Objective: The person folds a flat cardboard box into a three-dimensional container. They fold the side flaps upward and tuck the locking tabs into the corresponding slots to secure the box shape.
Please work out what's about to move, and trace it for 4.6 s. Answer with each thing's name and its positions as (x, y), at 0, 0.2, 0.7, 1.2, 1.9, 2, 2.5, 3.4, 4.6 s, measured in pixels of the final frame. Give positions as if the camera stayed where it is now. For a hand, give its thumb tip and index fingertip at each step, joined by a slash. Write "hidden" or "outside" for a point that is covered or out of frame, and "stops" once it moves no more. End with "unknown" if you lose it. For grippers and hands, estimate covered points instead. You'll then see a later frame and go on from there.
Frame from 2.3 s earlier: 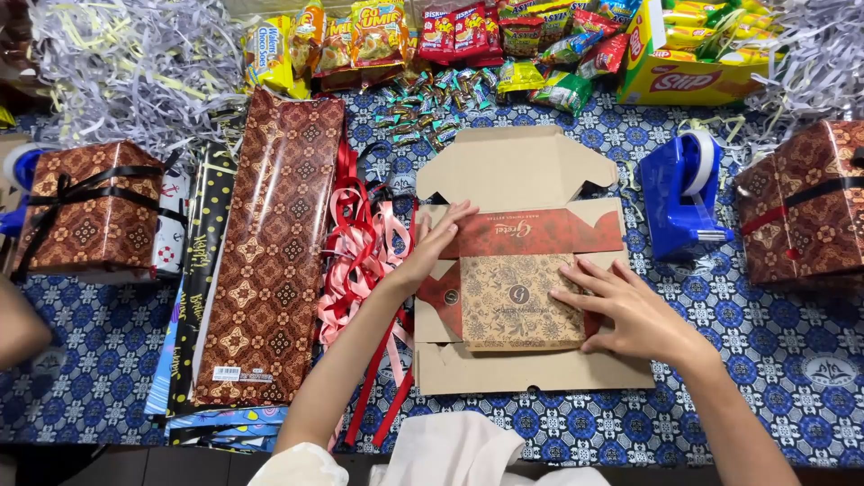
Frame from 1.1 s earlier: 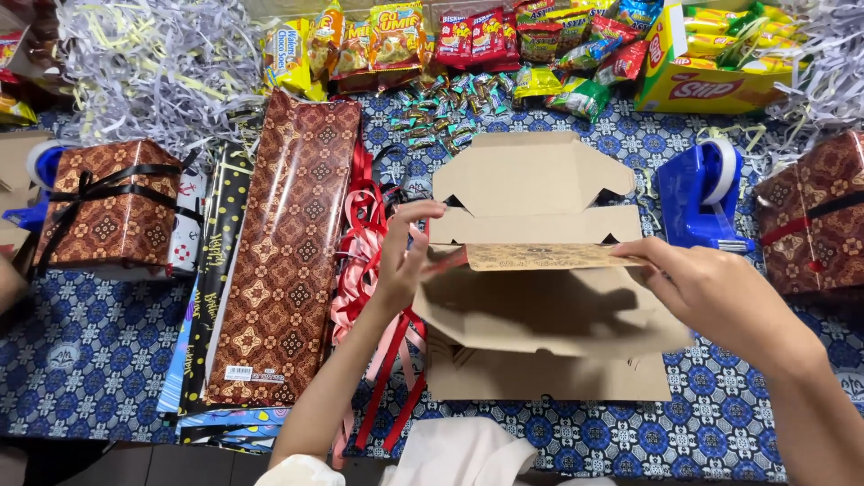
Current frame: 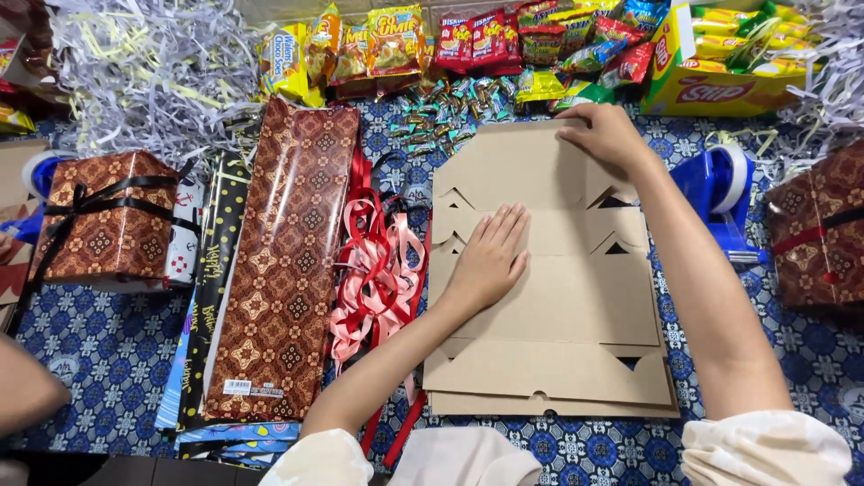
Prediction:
brown cardboard box blank with red printed side: (543, 263) (541, 263) (541, 290) (540, 292) (545, 294) (544, 294) (539, 292) stops
left hand: (525, 254)/(527, 216) (526, 253)/(522, 217) (514, 265)/(497, 263) (435, 280)/(426, 275) (537, 254)/(525, 212) (537, 254)/(525, 212) (536, 255)/(523, 212) (498, 259)/(479, 207) (489, 249)/(476, 204)
right hand: (558, 130)/(556, 115) (576, 126)/(572, 113) (604, 250)/(572, 242) (605, 274)/(568, 259) (617, 277)/(570, 264) (596, 257)/(573, 262) (540, 233)/(558, 200) (476, 256)/(474, 217) (461, 260)/(464, 221)

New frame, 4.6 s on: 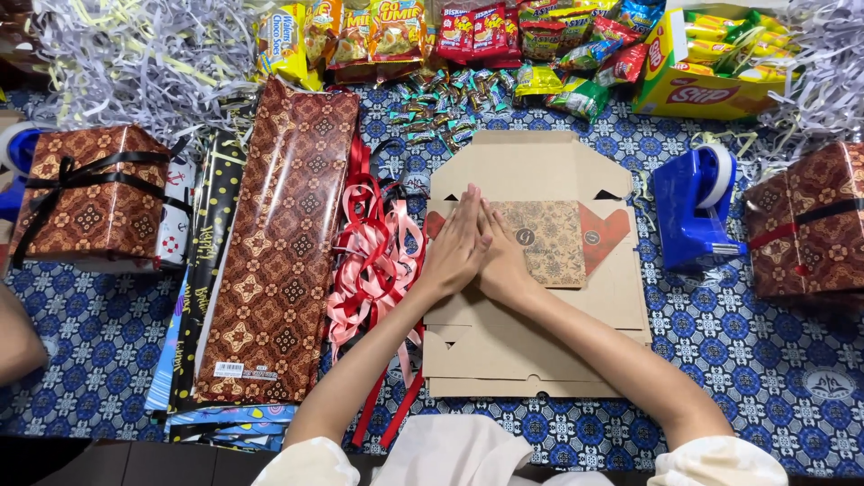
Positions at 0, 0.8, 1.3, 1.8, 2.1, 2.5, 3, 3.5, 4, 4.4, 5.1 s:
brown cardboard box blank with red printed side: (533, 281) (533, 283) (533, 279) (532, 267) (530, 259) stops
left hand: (491, 236)/(478, 192) (496, 239)/(493, 205) (478, 259)/(490, 215) (497, 247)/(474, 204) (501, 253)/(494, 202) (502, 250)/(497, 211) (506, 205)/(495, 196) (538, 186)/(541, 140) (551, 192)/(560, 166) (553, 191)/(558, 167) (568, 189)/(560, 171)
right hand: (460, 248)/(464, 209) (567, 271)/(562, 257) (536, 308)/(523, 302) (570, 235)/(581, 203) (540, 207)/(550, 192) (555, 193)/(560, 188) (602, 183)/(624, 160) (591, 176)/(619, 139) (598, 179)/(603, 202) (596, 173)/(601, 197) (574, 198)/(566, 210)

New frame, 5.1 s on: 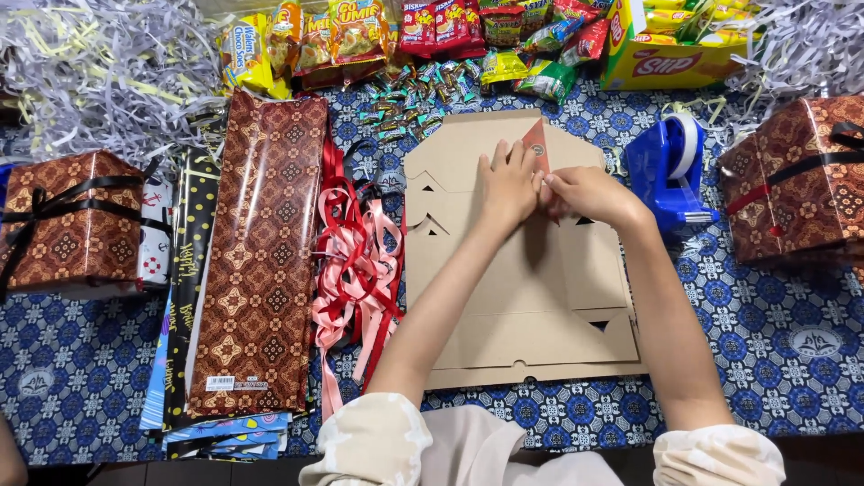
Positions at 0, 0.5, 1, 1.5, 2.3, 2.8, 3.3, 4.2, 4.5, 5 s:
left hand: (540, 173)/(532, 156) (543, 177)/(526, 159) (539, 178)/(528, 157) (543, 179)/(527, 155) (546, 180)/(528, 155) (560, 182)/(549, 149) (553, 177)/(550, 154) (567, 156)/(547, 123) (568, 153)/(544, 118) (564, 158)/(558, 124)
right hand: (540, 181)/(537, 194) (559, 195)/(566, 224) (540, 213)/(541, 238) (606, 263)/(608, 269) (565, 292)/(556, 279) (528, 274)/(546, 233) (518, 276)/(541, 233) (512, 276)/(535, 230) (496, 294)/(526, 241) (498, 290)/(528, 240)

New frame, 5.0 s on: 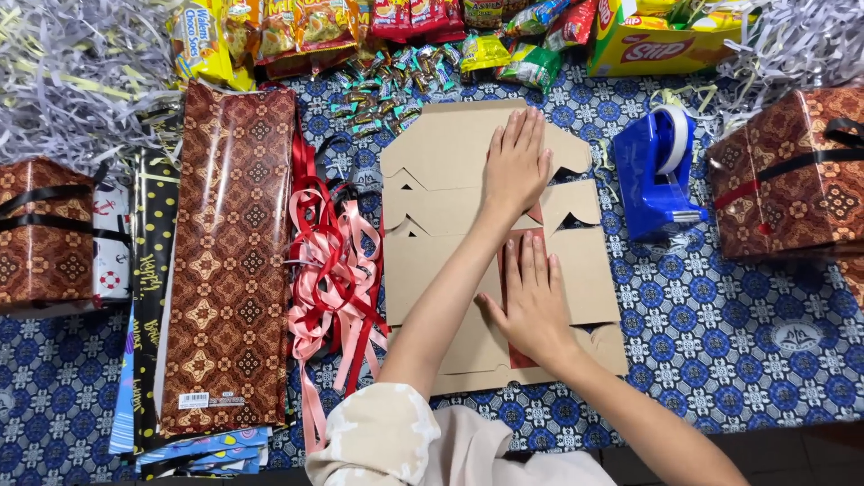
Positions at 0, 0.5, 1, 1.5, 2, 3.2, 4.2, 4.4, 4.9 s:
left hand: (548, 152)/(541, 115) (469, 137)/(485, 112) (408, 131)/(424, 103) (420, 127)/(438, 101) (454, 125)/(468, 115) (418, 155)/(419, 150) (457, 223)/(455, 208) (438, 224)/(435, 211) (392, 267)/(379, 237)
right hand: (478, 296)/(510, 243) (492, 291)/(508, 244) (442, 299)/(441, 277) (483, 176)/(481, 143) (483, 161)/(488, 133) (456, 175)/(449, 155) (464, 169)/(451, 154) (453, 180)/(451, 153) (453, 179)/(451, 154)

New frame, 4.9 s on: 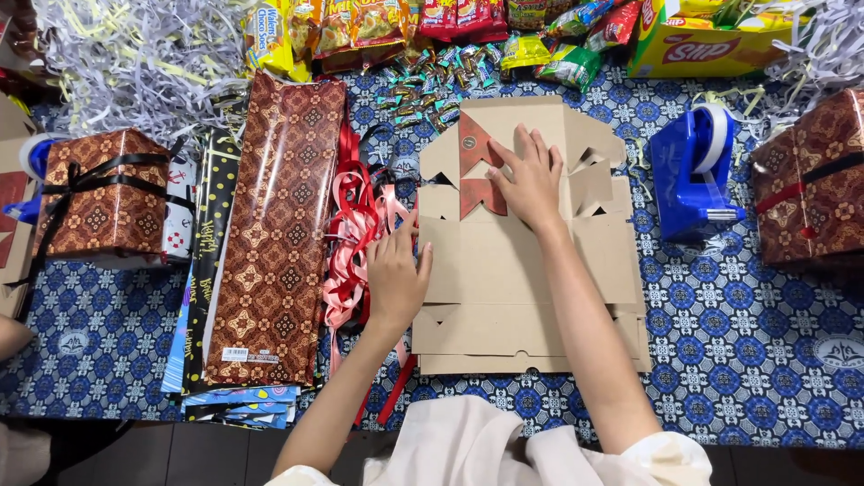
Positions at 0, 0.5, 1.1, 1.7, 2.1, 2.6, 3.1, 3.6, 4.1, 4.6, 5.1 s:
left hand: (425, 245)/(415, 216) (463, 269)/(484, 224) (441, 278)/(439, 259) (477, 326)/(489, 327) (499, 310)/(486, 270) (502, 312)/(487, 271) (506, 291)/(486, 251) (500, 273)/(471, 229) (498, 275)/(473, 234) (500, 273)/(471, 228) (468, 253)/(451, 216)
right hand: (489, 170)/(490, 145) (488, 171)/(490, 147) (494, 176)/(492, 147) (493, 175)/(490, 146) (484, 171)/(481, 136) (459, 167)/(471, 144) (457, 160)/(465, 149) (439, 159)/(457, 126) (435, 164)/(459, 131) (435, 164)/(451, 132) (528, 145)/(541, 115)

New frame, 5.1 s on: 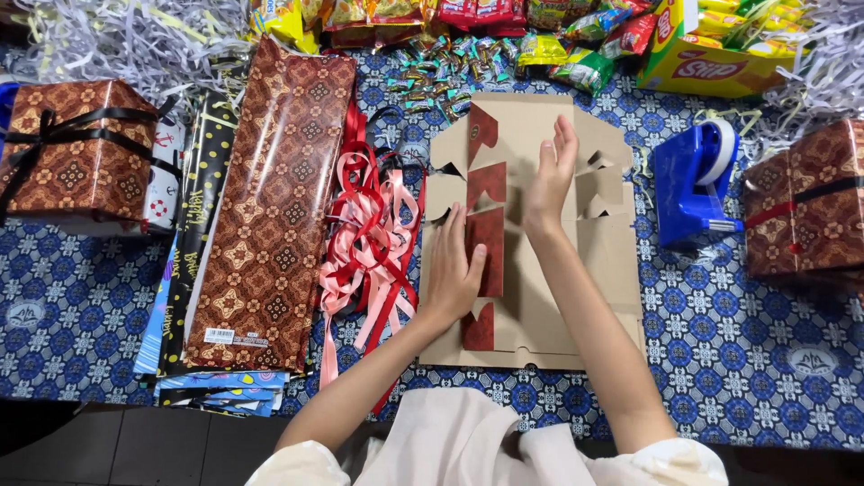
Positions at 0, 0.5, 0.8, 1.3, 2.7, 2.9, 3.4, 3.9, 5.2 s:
brown cardboard box blank with red printed side: (524, 227) (526, 237) (526, 238) (508, 215) (482, 156) (504, 179) (497, 178) (493, 170) (538, 156)
left hand: (483, 247)/(467, 209) (461, 254)/(452, 209) (455, 256)/(451, 212) (446, 233)/(475, 242) (496, 228)/(488, 225) (518, 224)/(509, 221) (520, 272)/(513, 287) (521, 222)/(515, 223) (552, 217)/(543, 217)
right hand: (548, 145)/(564, 116) (453, 259)/(494, 191) (459, 256)/(465, 214) (478, 299)/(438, 261) (571, 301)/(570, 302) (550, 287)/(545, 246) (552, 242)/(548, 238) (625, 240)/(617, 212) (607, 241)/(603, 240)

